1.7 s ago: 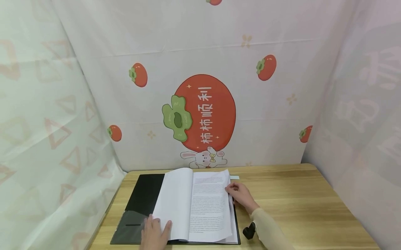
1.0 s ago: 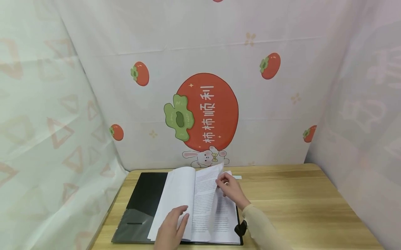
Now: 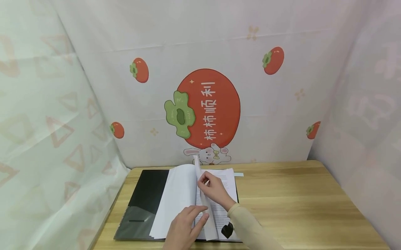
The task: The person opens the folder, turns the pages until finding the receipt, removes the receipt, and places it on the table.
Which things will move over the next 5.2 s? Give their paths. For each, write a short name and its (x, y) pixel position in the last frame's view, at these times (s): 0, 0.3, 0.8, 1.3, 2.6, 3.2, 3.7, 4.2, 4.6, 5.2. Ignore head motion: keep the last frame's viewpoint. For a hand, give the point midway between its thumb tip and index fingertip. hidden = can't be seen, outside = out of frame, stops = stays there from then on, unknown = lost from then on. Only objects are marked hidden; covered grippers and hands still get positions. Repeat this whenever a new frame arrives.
white page with small print: (202, 200) (203, 202) (202, 203) (194, 202) (178, 203) stops
left hand: (208, 214) (208, 217) (204, 220) (194, 219) (164, 219) (161, 220) (159, 223) stops
right hand: (199, 184) (196, 187) (203, 184) (229, 184) (233, 186) stops

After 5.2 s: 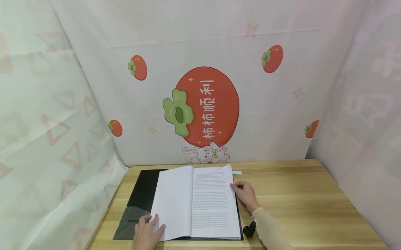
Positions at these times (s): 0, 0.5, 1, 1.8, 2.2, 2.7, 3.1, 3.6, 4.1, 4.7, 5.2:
white page with small print: (214, 201) (214, 201) (214, 201) (214, 201) (214, 201) (214, 201) (213, 202) (212, 201) (206, 199) (200, 197) (201, 199)
left hand: (160, 223) (160, 223) (160, 223) (160, 223) (158, 224) (159, 225) (159, 225) (160, 216) (178, 206) (198, 204) (203, 208)
right hand: (233, 187) (233, 186) (233, 187) (233, 187) (232, 187) (233, 186) (233, 186) (230, 183) (221, 177) (203, 176) (194, 181)

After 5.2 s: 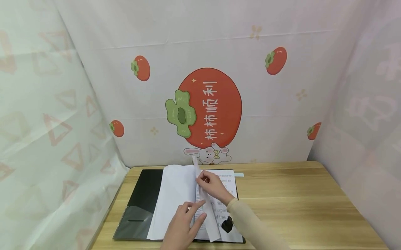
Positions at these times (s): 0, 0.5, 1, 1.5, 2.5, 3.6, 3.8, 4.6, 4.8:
white page with small print: (204, 201) (203, 202) (202, 203) (199, 202) (186, 202) (179, 202) stops
left hand: (206, 209) (205, 214) (204, 218) (201, 218) (184, 216) (171, 215) (169, 214) (173, 217) (172, 218)
right hand: (197, 182) (193, 186) (191, 189) (195, 187) (234, 183) (234, 186) stops

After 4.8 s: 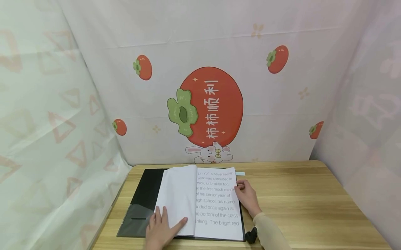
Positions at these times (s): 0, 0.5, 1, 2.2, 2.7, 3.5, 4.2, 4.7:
right hand: (237, 186) (237, 186) (237, 187) (237, 186) (236, 187) (224, 181) (208, 183) (202, 188)

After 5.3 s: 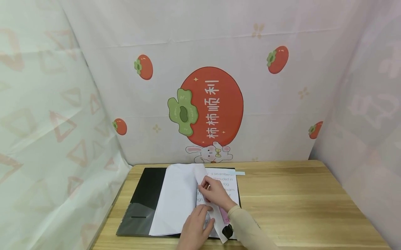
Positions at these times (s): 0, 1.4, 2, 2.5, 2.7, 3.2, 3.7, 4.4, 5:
white page with large print: (209, 203) (202, 200) (194, 199) (188, 199) (185, 199) (181, 200) stops
pink paper receipt: (225, 215) (225, 215) (225, 215) (225, 215) (217, 213) (215, 212) (214, 210) (216, 210) hidden
left hand: (213, 216) (201, 215) (192, 213) (181, 213) (178, 213) (171, 215) (167, 217) (167, 217) unknown
right hand: (199, 190) (222, 190) (229, 199) (226, 207) stops

